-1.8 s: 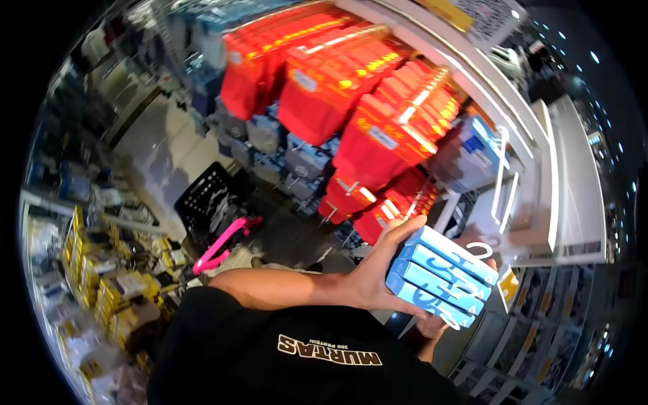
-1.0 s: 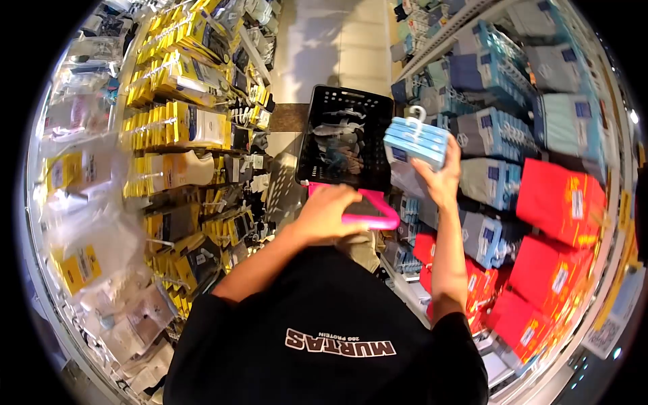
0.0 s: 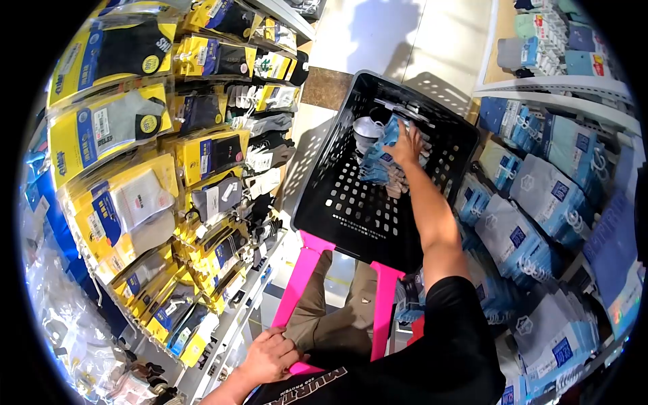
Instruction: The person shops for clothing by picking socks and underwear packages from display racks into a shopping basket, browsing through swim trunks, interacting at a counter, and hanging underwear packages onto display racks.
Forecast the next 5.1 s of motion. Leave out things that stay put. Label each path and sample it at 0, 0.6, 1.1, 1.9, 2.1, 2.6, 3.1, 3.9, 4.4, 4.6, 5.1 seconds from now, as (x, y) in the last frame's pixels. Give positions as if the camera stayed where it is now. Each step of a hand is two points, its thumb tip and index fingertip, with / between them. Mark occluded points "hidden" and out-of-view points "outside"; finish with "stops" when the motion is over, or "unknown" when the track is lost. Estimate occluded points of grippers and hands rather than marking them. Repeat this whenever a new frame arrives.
black shopping basket with pink handle: (387, 172) (354, 368) (364, 402) (362, 388) (360, 389) (363, 397) outside (344, 282) (378, 155) (372, 156) (296, 283)
stack of blue-gray underwear packages: outside outside outside outside outside outside outside (373, 193) (382, 143) (382, 138) hidden
left hand: (301, 360)/(292, 357) (294, 371)/(295, 367) (305, 366)/(306, 357) (308, 355)/(307, 347) (308, 359)/(307, 352) (308, 365)/(306, 356) (303, 366)/(303, 356) (296, 371)/(299, 363) (293, 348)/(305, 340) (295, 356)/(310, 351) (315, 340)/(329, 320)
right hand: (385, 147)/(399, 121) (418, 301)/(434, 282) outside outside outside outside outside (383, 197)/(402, 176) (372, 163)/(387, 137) (362, 163)/(375, 143) (362, 374)/(401, 335)

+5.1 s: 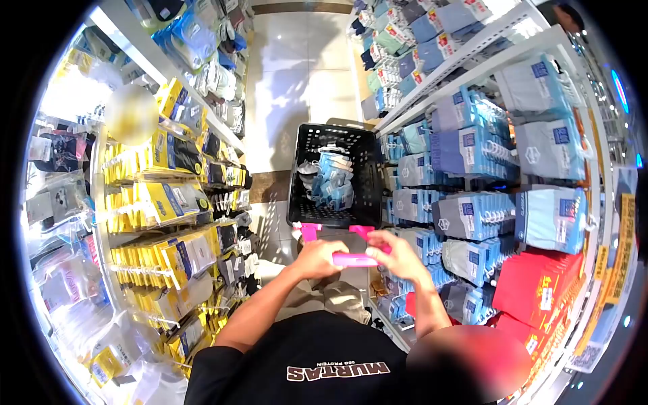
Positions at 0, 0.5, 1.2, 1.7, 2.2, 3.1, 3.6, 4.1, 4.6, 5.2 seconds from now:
black shopping basket with pink handle: (336, 177) (359, 155) (370, 88) (337, 46) (301, 15) outside outside outside stops
left hand: (343, 266)/(344, 253) (354, 213)/(349, 203) (363, 139)/(359, 132) (339, 92)/(336, 86) (309, 48)/(307, 44) (301, 0)/outside (246, 18)/(238, 24) outside/(142, 8) outside outside
right hand: (367, 251)/(371, 233) (364, 214)/(374, 202) (376, 135)/(384, 125) (356, 84)/(363, 76) (325, 39)/(336, 34) outside outside outside outside outside

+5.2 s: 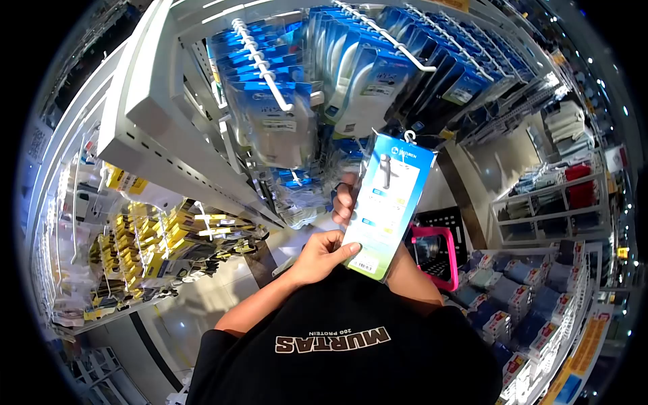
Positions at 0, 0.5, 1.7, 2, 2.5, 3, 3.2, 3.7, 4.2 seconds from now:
blue pack of short black socks: (389, 205) (346, 184) (283, 141) stops
blue pack of white socks: (373, 97) (373, 97) (396, 123) (443, 204) (402, 213) (379, 187) (379, 177) (378, 101) (368, 91)
left hand: (355, 245)/(351, 249) (324, 225)/(337, 220) (324, 236)/(316, 222) (366, 234)/(369, 227) (374, 243)/(374, 244) (344, 217)/(352, 217) (349, 221)/(349, 211) (350, 234)/(348, 228) (350, 236)/(350, 230)
right hand: (390, 178)/(347, 177) (371, 167)/(367, 173) (418, 130)/(416, 124) (454, 179)/(420, 178) (406, 193)/(372, 176) (394, 187)/(398, 189) (403, 177)/(402, 179) (406, 102)/(402, 100) (437, 127)/(449, 122)

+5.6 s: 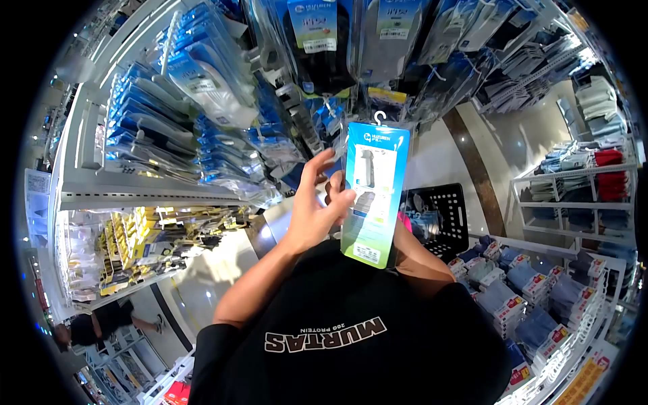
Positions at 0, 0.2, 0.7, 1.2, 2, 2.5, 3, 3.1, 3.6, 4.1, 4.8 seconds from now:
blue pack of black socks: (373, 194) (374, 196) (358, 182) (351, 125) (329, 53) stops
blue pack of gray socks: (389, 36) (389, 36) (389, 36) (389, 36) (389, 36) (411, 50) (434, 94) (404, 120) (384, 141) (408, 176) (420, 48)
left hand: (352, 191)/(332, 157) (362, 195)/(335, 156) (357, 216)/(350, 188) (329, 189)/(317, 167) (330, 202)/(322, 186) (343, 205)/(341, 196) (369, 193)/(364, 172) (378, 194)/(371, 167) (376, 198)/(373, 174) (396, 225)/(398, 192) (374, 214)/(372, 197)
right hand: (370, 172)/(330, 180) (370, 175)/(330, 179) (369, 151)/(354, 158) (369, 119)/(371, 121) (401, 50)/(424, 39) (429, 53)/(429, 50) (457, 87)/(451, 77) (430, 112)/(424, 102) (428, 146)/(409, 135) (416, 150)/(373, 142) (440, 30)/(439, 40)

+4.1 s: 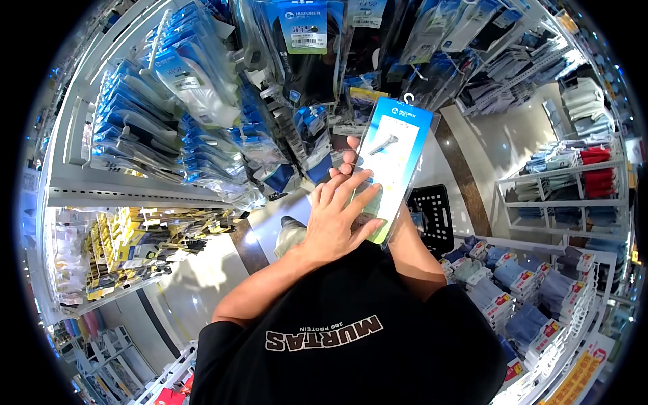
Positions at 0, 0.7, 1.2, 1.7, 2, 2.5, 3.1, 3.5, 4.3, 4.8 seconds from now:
black shopping basket with pink handle: (425, 221) (425, 221) (425, 221) (425, 221) (425, 221) (425, 221) (425, 221) (425, 221) (455, 208) (464, 201)
blue pack of gray socks: (385, 170) (397, 45) (375, 31) (375, 31) (375, 31) (375, 31) (375, 31) (375, 31) (375, 31) hidden
blue pack of light gray socks with logo: hidden (438, 23) (438, 23) (433, 34) (456, 55) (470, 89) (449, 121) (460, 54) (428, 29) (428, 29)
left hand: (375, 221)/(376, 187) (352, 210)/(351, 193) (330, 189)/(333, 178) (339, 195)/(342, 186) (366, 177)/(366, 170) (454, 164)/(447, 113) (435, 168)/(439, 132) (417, 192)/(414, 175) (415, 230)/(418, 218) (428, 223)/(430, 205)
right hand: (394, 146)/(350, 138) (418, 28)/(418, 38) (413, 42)/(421, 40) (436, 20)/(446, 23) (473, 40)/(469, 42) (489, 67)/(476, 61) (458, 99)/(435, 88) (476, 39)/(472, 38) (464, 40)/(470, 38) (510, 86)/(510, 84)

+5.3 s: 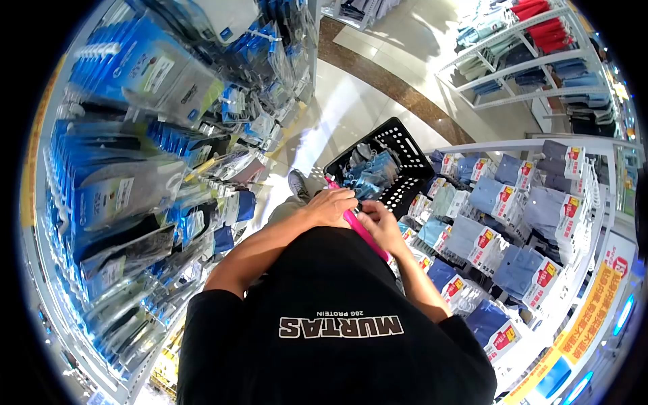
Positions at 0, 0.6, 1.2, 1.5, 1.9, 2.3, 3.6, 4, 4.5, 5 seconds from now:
black shopping basket with pink handle: (379, 170) (382, 149) (372, 115) (376, 88) (377, 58) (367, 30) outside outside (230, 2) (204, 19)
left hand: (353, 224)/(349, 208) (376, 219)/(371, 199) (398, 164)/(402, 162) (398, 126)/(401, 120) (396, 83)/(388, 79) (384, 44)/(378, 43) outside outside outside outside
right hand: (358, 215)/(364, 204) (379, 221)/(392, 218) (416, 164)/(418, 163) (413, 122)/(416, 123) (406, 79)/(407, 80) (394, 43)/(399, 41) outside outside outside outside

